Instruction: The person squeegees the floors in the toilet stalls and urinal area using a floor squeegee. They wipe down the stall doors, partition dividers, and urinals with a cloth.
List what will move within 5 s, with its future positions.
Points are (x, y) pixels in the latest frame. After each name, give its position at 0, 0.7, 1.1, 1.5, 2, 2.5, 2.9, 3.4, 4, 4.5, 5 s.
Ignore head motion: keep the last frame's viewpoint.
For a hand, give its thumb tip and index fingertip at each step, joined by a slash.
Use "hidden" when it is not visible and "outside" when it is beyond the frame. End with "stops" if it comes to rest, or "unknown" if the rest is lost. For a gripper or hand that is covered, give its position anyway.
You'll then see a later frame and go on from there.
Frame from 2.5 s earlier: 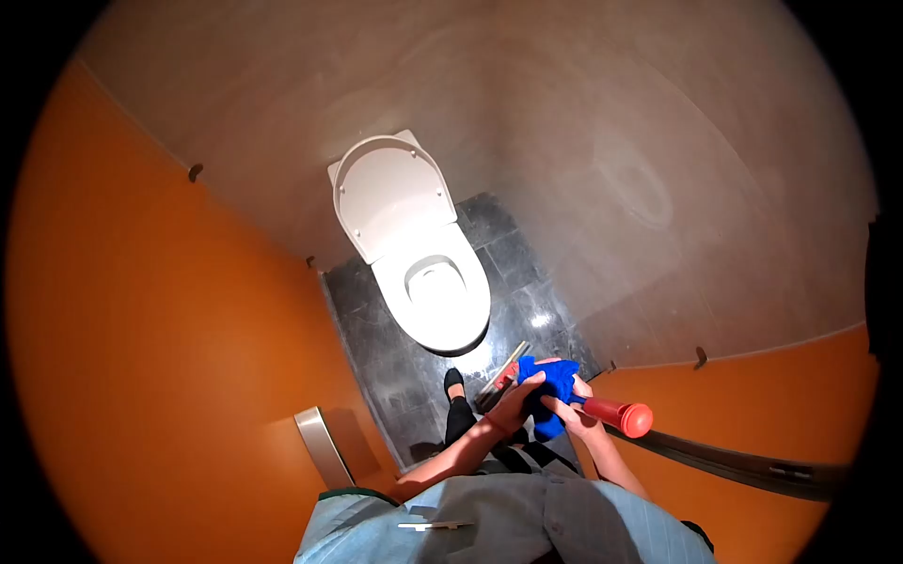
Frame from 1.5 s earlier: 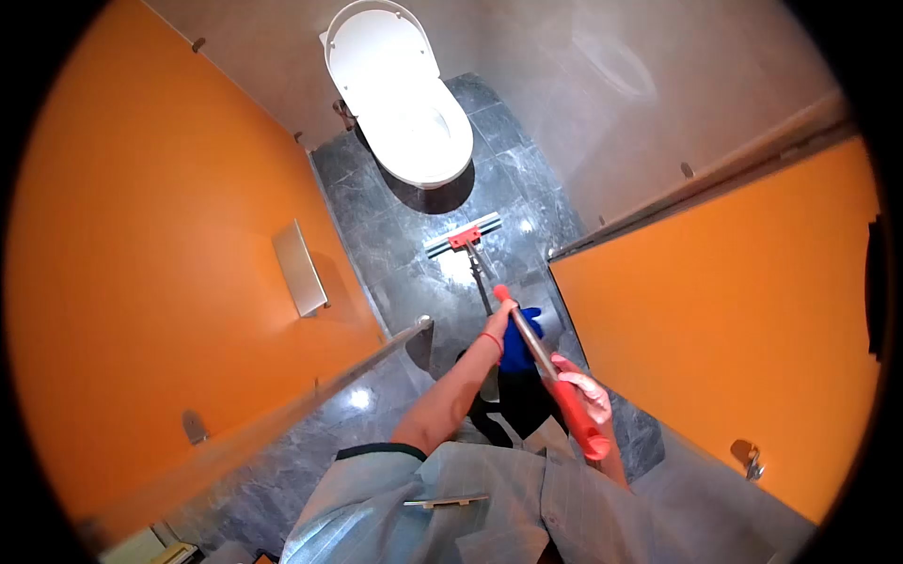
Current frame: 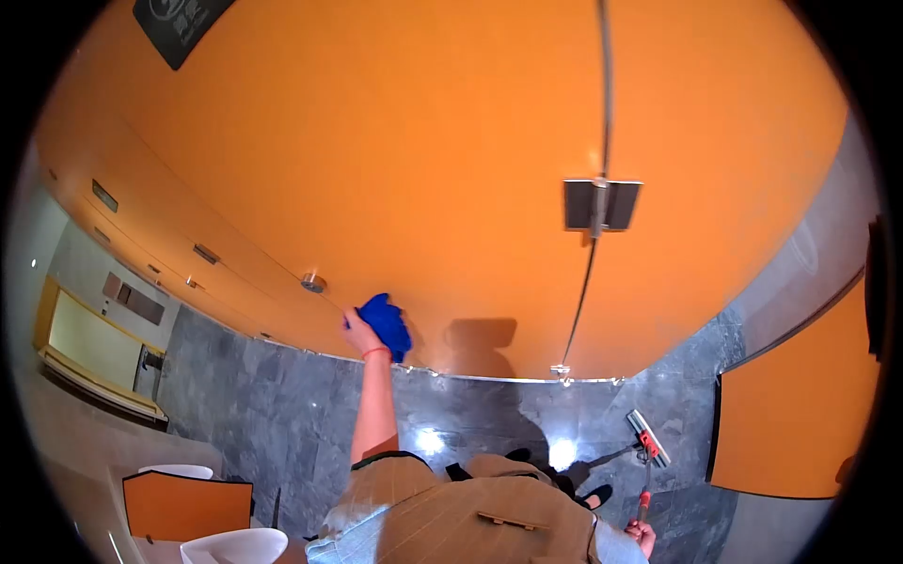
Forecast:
floor squeegee with red grip: (645, 498) (562, 548) outside (473, 543) (427, 555) (463, 410) (467, 384) (476, 365) (457, 242) (463, 208) (472, 163)
blue cloth: (385, 327) (332, 346) (335, 449) (353, 513) (359, 451) (452, 440) (460, 421) (472, 411) (474, 285) (484, 260) (481, 206)
orange stall door with metal knob: (388, 162) (392, 222) (342, 251) (726, 357) (664, 455) stops
left hand: (344, 301)/(359, 302) (315, 309)/(310, 313) (329, 415)/(325, 409) (376, 517)/(388, 511) (371, 425)/(378, 439) (479, 416)/(473, 423) (481, 398)/(474, 402) (496, 383)/(488, 395) (466, 258)/(466, 273) (471, 239)/(476, 249) (472, 189)/(474, 200)
right hand: (640, 526)/(635, 523) outside outside outside outside (439, 437)/(440, 443) (460, 429)/(457, 429) (461, 404)/(465, 399) (478, 221)/(474, 223) (474, 159)/(472, 155) (484, 126)/(481, 125)

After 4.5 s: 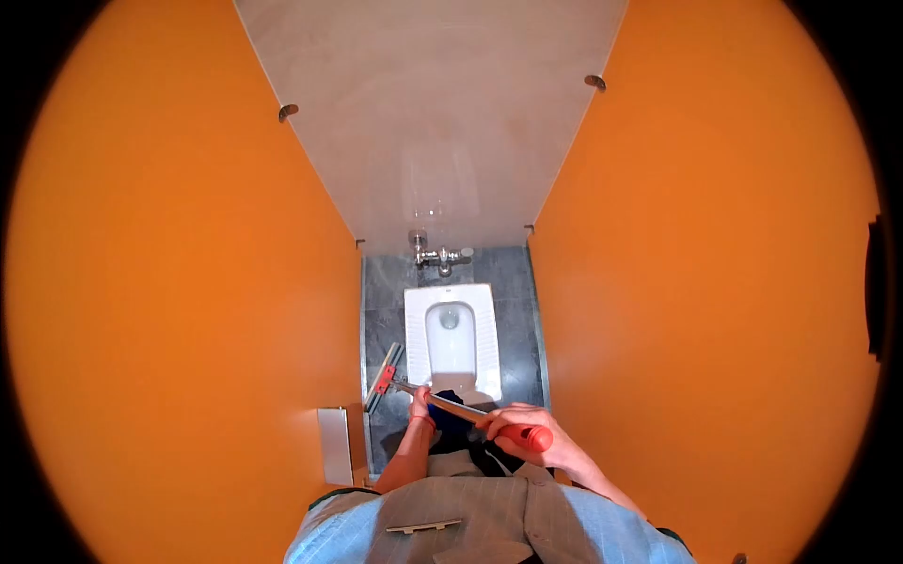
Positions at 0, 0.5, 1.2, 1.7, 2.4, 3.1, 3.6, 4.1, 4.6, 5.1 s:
floor squeegee with red grip: (430, 399) (434, 312) (434, 288) (447, 298) (406, 314) (502, 373) (549, 440) (550, 493) (534, 524) outside
blue cloth: (446, 413) (440, 350) (440, 336) (453, 345) (413, 355) (497, 416) (526, 477) (525, 522) (513, 544) outside
left hand: (424, 385)/(429, 390) (421, 319)/(424, 331) (421, 312)/(425, 322) (438, 315)/(437, 332) (420, 323)/(408, 331) (512, 384)/(496, 388) (555, 452)/(540, 453) (556, 502)/(541, 497) (542, 526)/(526, 519) (507, 562)/(491, 554)
right hand: (499, 443)/(496, 436) (488, 303)/(482, 298) (493, 252)/(491, 247) (523, 282)/(518, 277) (452, 377)/(447, 371) (542, 487)/(540, 473) (564, 542)/(564, 539) outside outside outside

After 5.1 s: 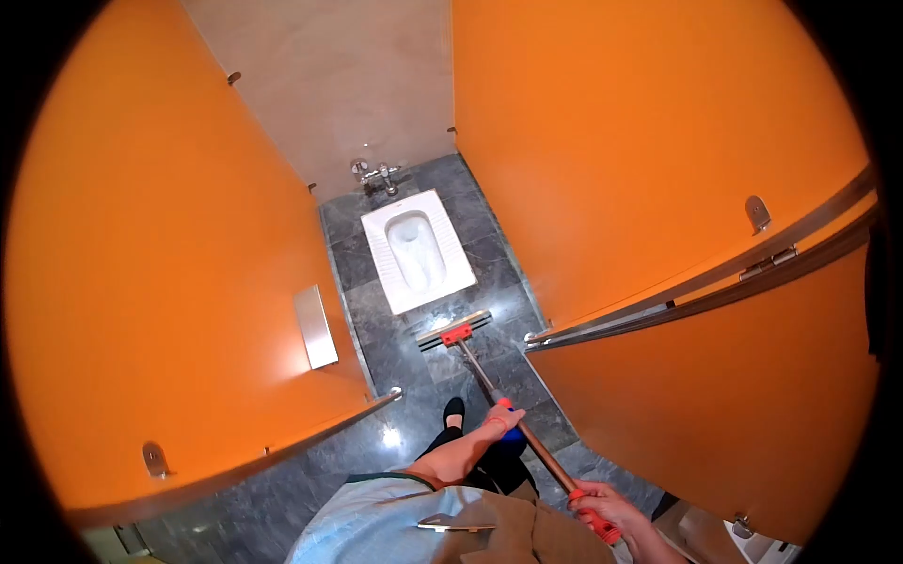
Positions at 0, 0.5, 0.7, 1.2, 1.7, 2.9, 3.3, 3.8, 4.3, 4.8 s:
floor squeegee with red grip: (504, 405) (495, 441) (528, 476) (476, 514) outside outside outside outside outside outside
blue cloth: (511, 431) (498, 472) (531, 501) (371, 498) (160, 480) (147, 474) (144, 476) (189, 555) outside outside
orange stall door with metal knob: hidden (79, 475) (79, 475) (79, 475) (79, 475) (69, 412) (87, 418) (93, 459) (203, 498) outside
left hand: (527, 410)/(508, 412) (510, 442)/(495, 444) (548, 475)/(534, 473) (357, 466)/(365, 467) (124, 475)/(128, 472) (107, 452)/(113, 449) (111, 462)/(118, 460) (167, 536)/(166, 531) outside outside
right hand: (574, 504)/(574, 497) (563, 531)/(556, 517) outside/(590, 554) (493, 547)/(488, 545) outside outside outside outside outside outside

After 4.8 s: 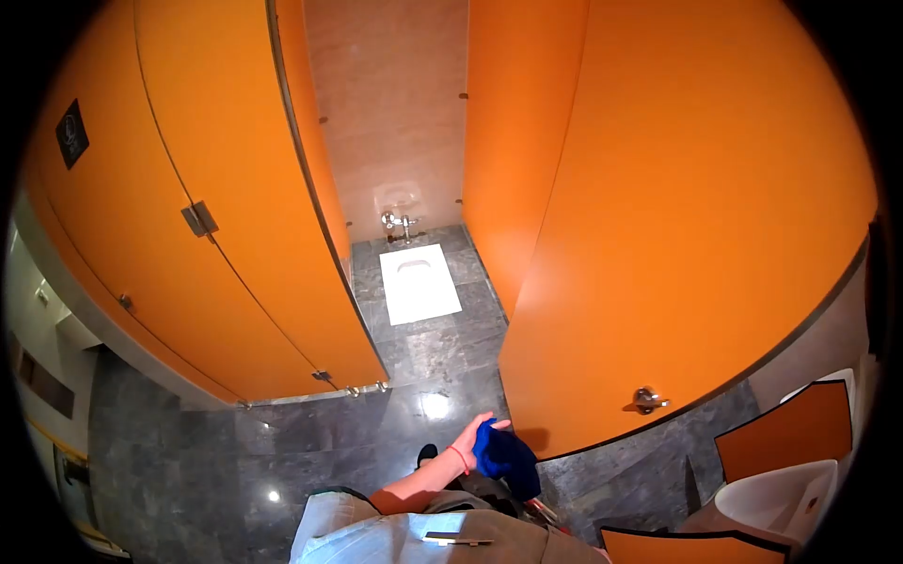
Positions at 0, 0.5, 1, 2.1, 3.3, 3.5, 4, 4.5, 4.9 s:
floor squeegee with red grip: (550, 519) (504, 427) (436, 341) (480, 312) (468, 255) (484, 292) (477, 288) (397, 227) (397, 248)
blue cloth: (505, 458) (474, 424) (437, 380) (484, 349) (468, 285) (483, 327) (488, 334) (405, 259) (405, 288)
left hand: (494, 415)/(514, 424) (489, 392)/(478, 404) (451, 356)/(443, 368) (496, 325)/(486, 342) (479, 272)/(470, 278) (499, 310)/(492, 319) (494, 317)/(486, 327) (405, 248)/(402, 257) (408, 270)/(404, 280)
right hand: (587, 541)/(578, 546) (543, 452)/(528, 457) (457, 361)/(456, 363) (502, 331)/(497, 335) (480, 259)/(477, 261) (503, 300)/(498, 300) (500, 274)/(502, 278) (417, 220)/(417, 225) (428, 234)/(426, 243)

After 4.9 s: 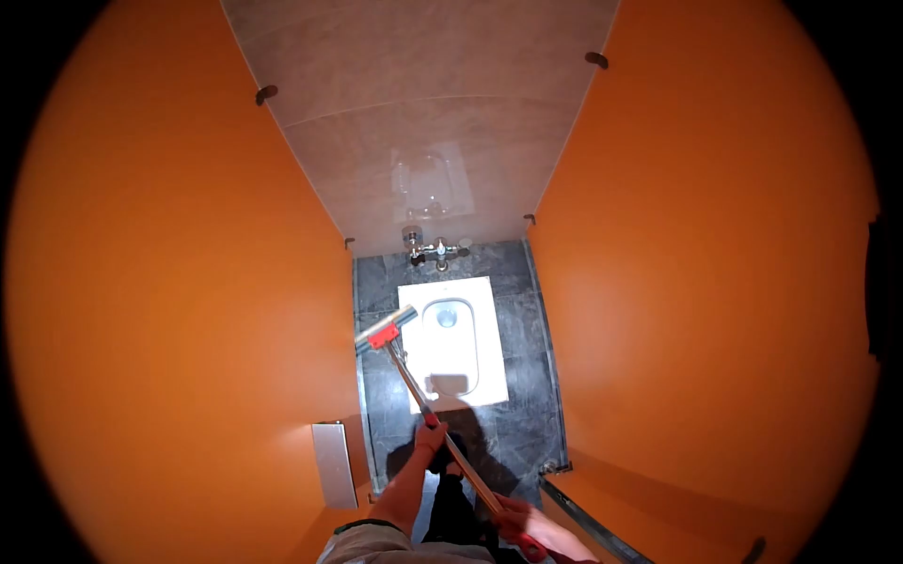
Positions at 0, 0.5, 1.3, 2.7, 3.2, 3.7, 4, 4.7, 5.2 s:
floor squeegee with red grip: (430, 420) (511, 508) (578, 276) (520, 191) (527, 192) stops
blue cloth: (439, 455) (518, 523) (490, 340) (425, 241) (431, 250) (429, 263) (437, 262) (435, 267) (423, 251)
left hand: (446, 423)/(437, 428) (524, 499)/(510, 504) (478, 324)/(497, 320) (424, 241)/(425, 230) (438, 248)/(427, 251) (434, 253)/(423, 257) (440, 249)/(427, 258) (436, 252)/(426, 261) (422, 235)/(415, 239)
right hand: (498, 519)/(489, 501) outside (617, 281)/(612, 267) (523, 177)/(525, 185) (531, 179)/(531, 185) (530, 180)/(531, 183) (532, 180)/(536, 186) stops

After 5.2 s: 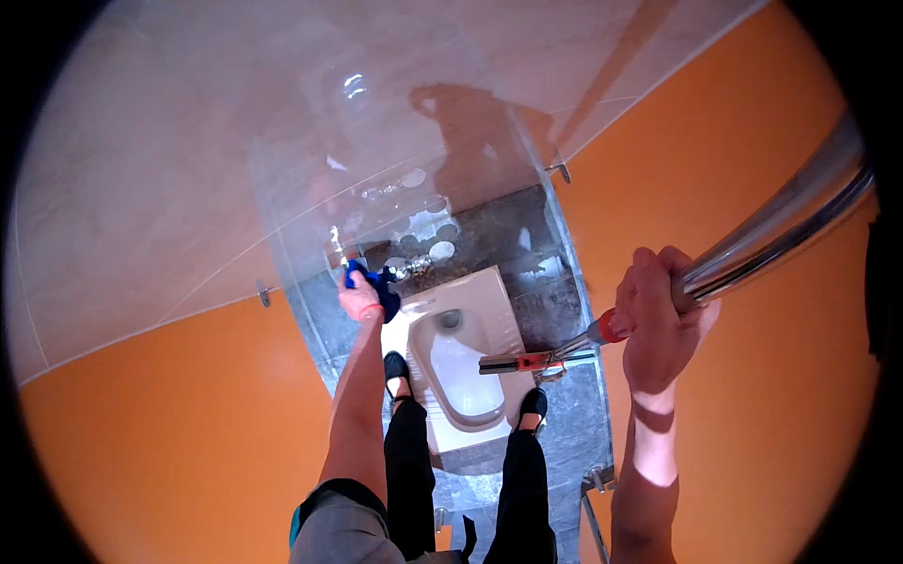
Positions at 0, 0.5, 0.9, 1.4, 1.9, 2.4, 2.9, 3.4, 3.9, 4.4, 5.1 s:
floor squeegee with red grip: (614, 326) (611, 325) (607, 325) (605, 322) (609, 326) (627, 382) (638, 563) outside outside outside outside
blue cloth: (372, 289) (383, 284) (381, 285) (380, 284) (388, 278) (480, 449) (482, 495) (432, 507) hidden hidden outside
left hand: (360, 265)/(353, 268) (394, 262)/(379, 269) (399, 262)/(384, 266) (386, 262)/(375, 265) (390, 269)/(380, 260) (478, 430)/(467, 424) (482, 494)/(473, 479) (450, 498)/(450, 488) unknown
right hand: (645, 253)/(653, 296) (654, 251)/(658, 298) (656, 252)/(661, 298) (656, 250)/(660, 294) (655, 254)/(662, 298) (654, 298)/(655, 344) (629, 563)/(626, 563) outside outside outside outside

